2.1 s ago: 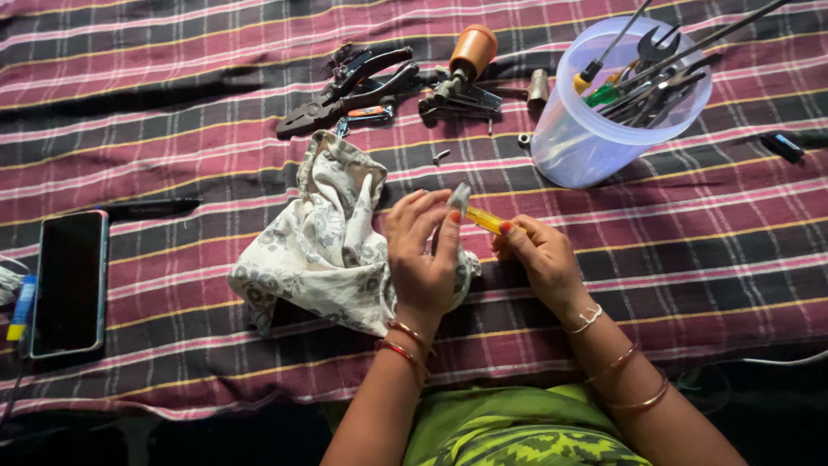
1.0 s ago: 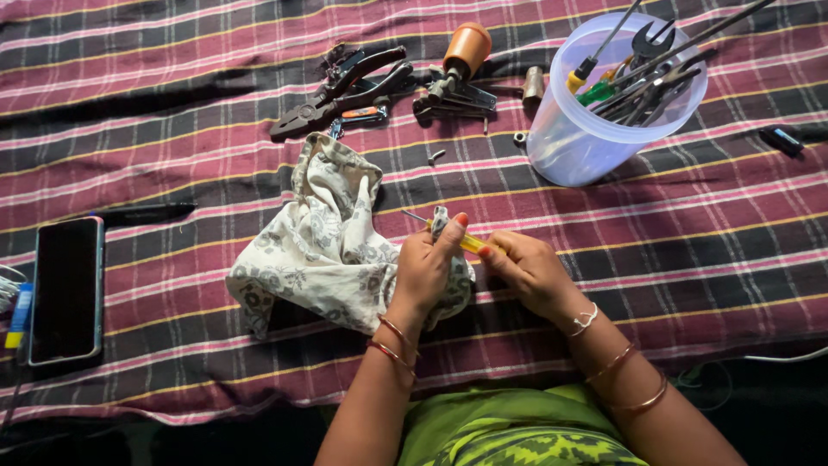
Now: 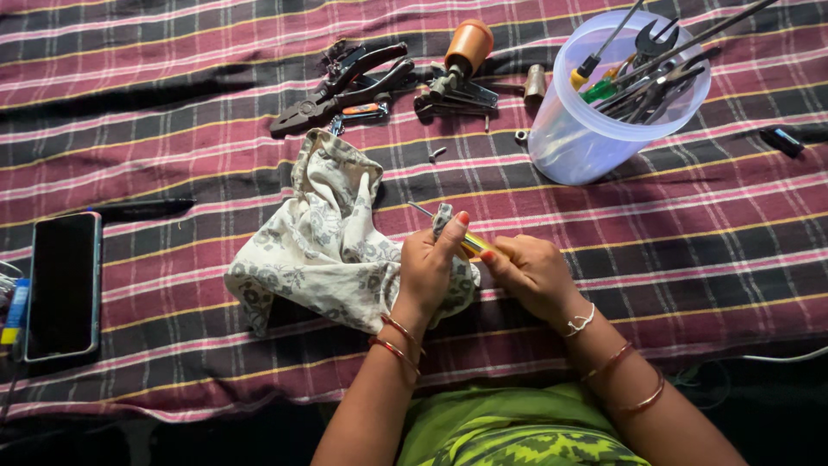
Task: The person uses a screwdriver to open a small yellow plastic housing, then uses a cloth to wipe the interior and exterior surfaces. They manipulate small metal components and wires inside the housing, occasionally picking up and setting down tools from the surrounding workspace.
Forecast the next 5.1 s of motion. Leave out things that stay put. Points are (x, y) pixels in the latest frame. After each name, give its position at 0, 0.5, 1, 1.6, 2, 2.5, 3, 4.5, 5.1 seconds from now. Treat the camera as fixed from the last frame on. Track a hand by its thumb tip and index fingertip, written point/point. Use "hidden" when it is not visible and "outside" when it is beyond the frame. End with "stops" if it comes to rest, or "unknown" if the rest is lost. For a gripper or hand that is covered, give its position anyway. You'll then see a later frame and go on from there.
yellow tester screwdriver: (466, 239) (467, 219) (470, 224) (472, 227) (469, 228) (470, 209) (467, 214) (479, 232) (479, 228)
left hand: (459, 221)/(471, 249) (451, 212)/(455, 219) (456, 217)/(461, 215) (458, 219)/(466, 217) (456, 215)/(464, 216) (461, 225)/(466, 206) (456, 220)/(450, 211) (468, 224)/(465, 206) (473, 227)/(468, 209)
right hand: (482, 255)/(497, 268) (490, 250)/(487, 223) (490, 250)/(484, 227) (493, 245)/(486, 259) (479, 257)/(485, 223) (493, 236)/(482, 233) (490, 245)/(486, 221) (503, 251)/(487, 217) (506, 238)/(491, 218)

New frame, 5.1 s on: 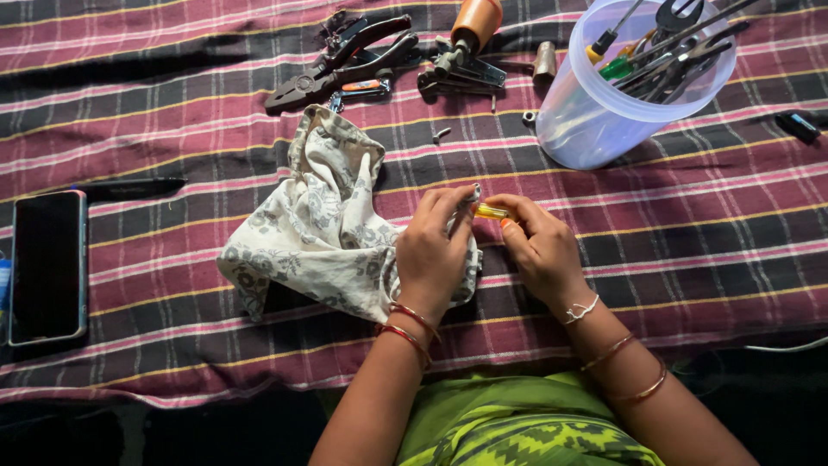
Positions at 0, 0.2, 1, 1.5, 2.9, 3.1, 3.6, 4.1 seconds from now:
right hand: (508, 221)/(493, 200) (508, 221)/(494, 199) (510, 219)/(498, 198) (513, 210)/(509, 180) (517, 213)/(507, 192) (518, 215)/(509, 194) (516, 215)/(512, 177) (516, 210)/(506, 184)

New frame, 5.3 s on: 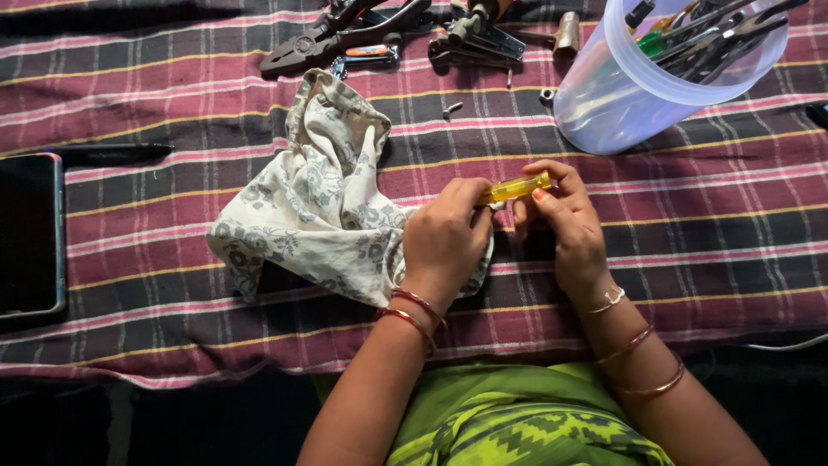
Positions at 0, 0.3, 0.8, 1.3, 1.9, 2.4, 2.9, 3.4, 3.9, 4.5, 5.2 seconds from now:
yellow tester screwdriver: (505, 192) (504, 193) (505, 193) (505, 194) (490, 193) (488, 194) (489, 193) (499, 185) (497, 199) (499, 195) (515, 196)
left hand: (489, 208)/(486, 189) (490, 208)/(486, 193) (489, 209)/(487, 186) (492, 209)/(489, 188) (474, 195)/(475, 179) (472, 197)/(474, 179) (474, 202)/(476, 180) (476, 192)/(475, 182) (483, 193)/(481, 178) (486, 204)/(487, 187) (498, 207)/(506, 192)
right hand: (542, 194)/(528, 170) (543, 192)/(528, 174) (541, 197)/(530, 172) (545, 198)/(532, 177) (517, 212)/(534, 179) (515, 209)/(535, 193) (518, 209)/(533, 178) (515, 204)/(526, 181) (514, 212)/(520, 175) (521, 207)/(520, 177) (518, 205)/(522, 178)

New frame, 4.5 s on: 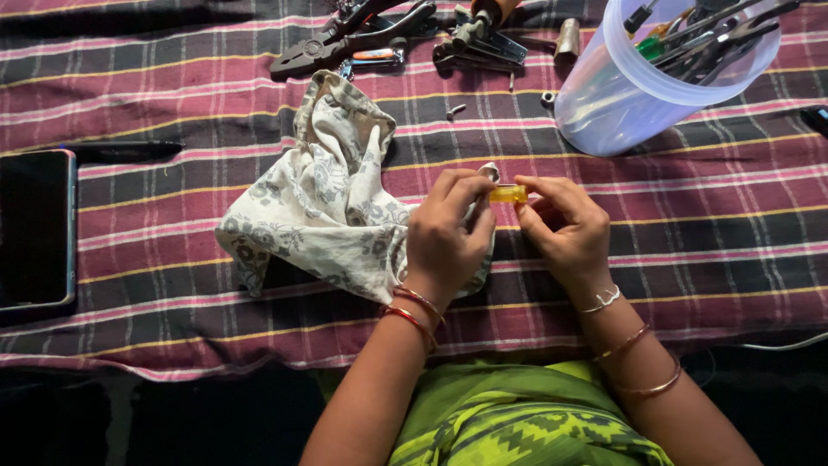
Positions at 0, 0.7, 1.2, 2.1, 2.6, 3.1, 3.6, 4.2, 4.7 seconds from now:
yellow tester screwdriver: (499, 194) (516, 195) (533, 213) (528, 211) (535, 210) (519, 216) (498, 205) (474, 193) (483, 181)
left hand: (487, 203)/(488, 186) (499, 206)/(507, 191) (523, 228)/(521, 200) (507, 217)/(499, 194) (500, 220)/(502, 191) (490, 219)/(486, 199) (516, 231)/(521, 213) (458, 187)/(441, 175) (471, 203)/(477, 189)
right hand: (521, 206)/(521, 177) (519, 205)/(523, 177) (522, 223)/(544, 196) (512, 221)/(538, 195) (522, 214)/(541, 190) (509, 218)/(523, 193) (503, 219)/(511, 193) (491, 223)/(496, 190) (504, 213)/(512, 185)

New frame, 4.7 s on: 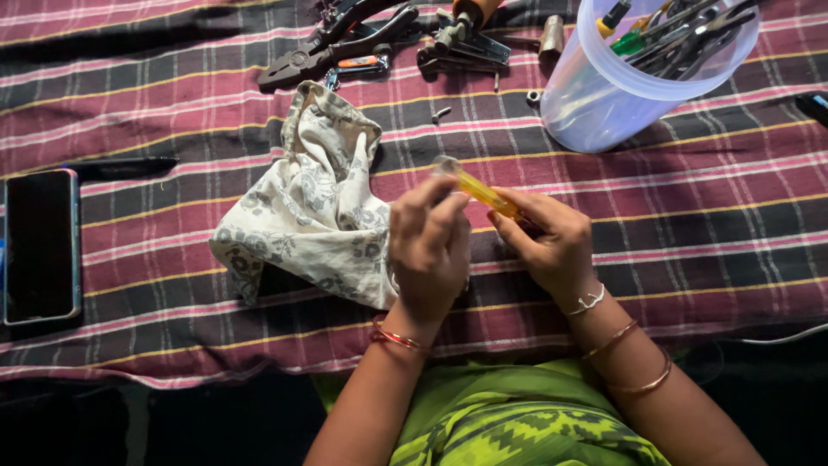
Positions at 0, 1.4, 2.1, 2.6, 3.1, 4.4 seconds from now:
yellow tester screwdriver: (470, 185) (484, 187) (499, 191) (472, 205) (462, 215) (493, 190)
left hand: (458, 207)/(462, 194) (475, 196)/(467, 160) (480, 211)/(494, 167) (448, 189)/(447, 184) (420, 186)/(432, 226) (495, 218)/(497, 189)
right hand: (494, 216)/(501, 188) (498, 209)/(508, 184) (501, 210)/(510, 184) (499, 212)/(498, 205) (499, 215)/(497, 226) (506, 211)/(497, 203)

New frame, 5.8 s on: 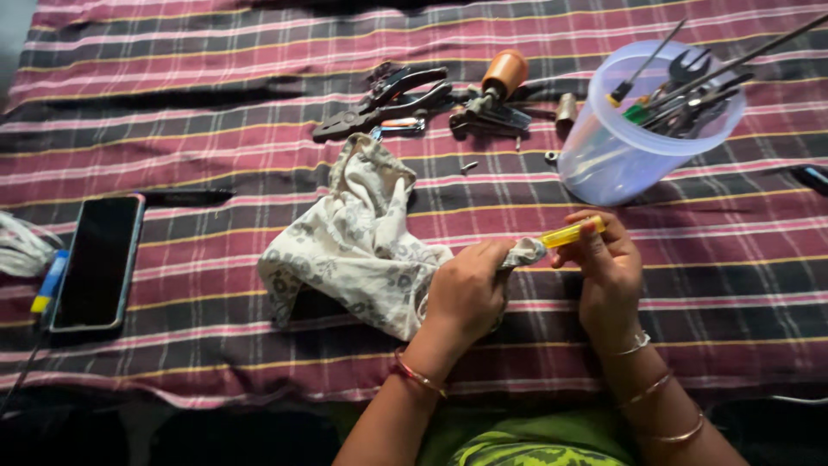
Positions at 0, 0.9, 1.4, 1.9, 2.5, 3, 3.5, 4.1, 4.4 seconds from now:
yellow tester screwdriver: (555, 239) (547, 238) (546, 244) (703, 77) (667, 69) (810, 24) (669, 93) (601, 97) (601, 97)
white cloth with grey floral print: (358, 249) (359, 246) (356, 249) (350, 250) (349, 247) (350, 247) (352, 247) (350, 248) (341, 241)
left hand: (509, 267)/(514, 246) (498, 264)/(512, 231) (501, 264)/(497, 262) (507, 263)/(501, 259) (510, 262)/(500, 261) (509, 261)/(502, 257) (510, 260)/(500, 259) (505, 261)/(500, 256) (461, 191)/(454, 178)
right hand: (593, 226)/(571, 221) (589, 224)/(571, 225) (592, 229)/(573, 225) (739, 87)/(762, 72) (712, 67)/(733, 54) (793, 68)/(794, 27) (632, 96)/(655, 76) (713, 112)/(727, 93) (554, 180)/(546, 167)

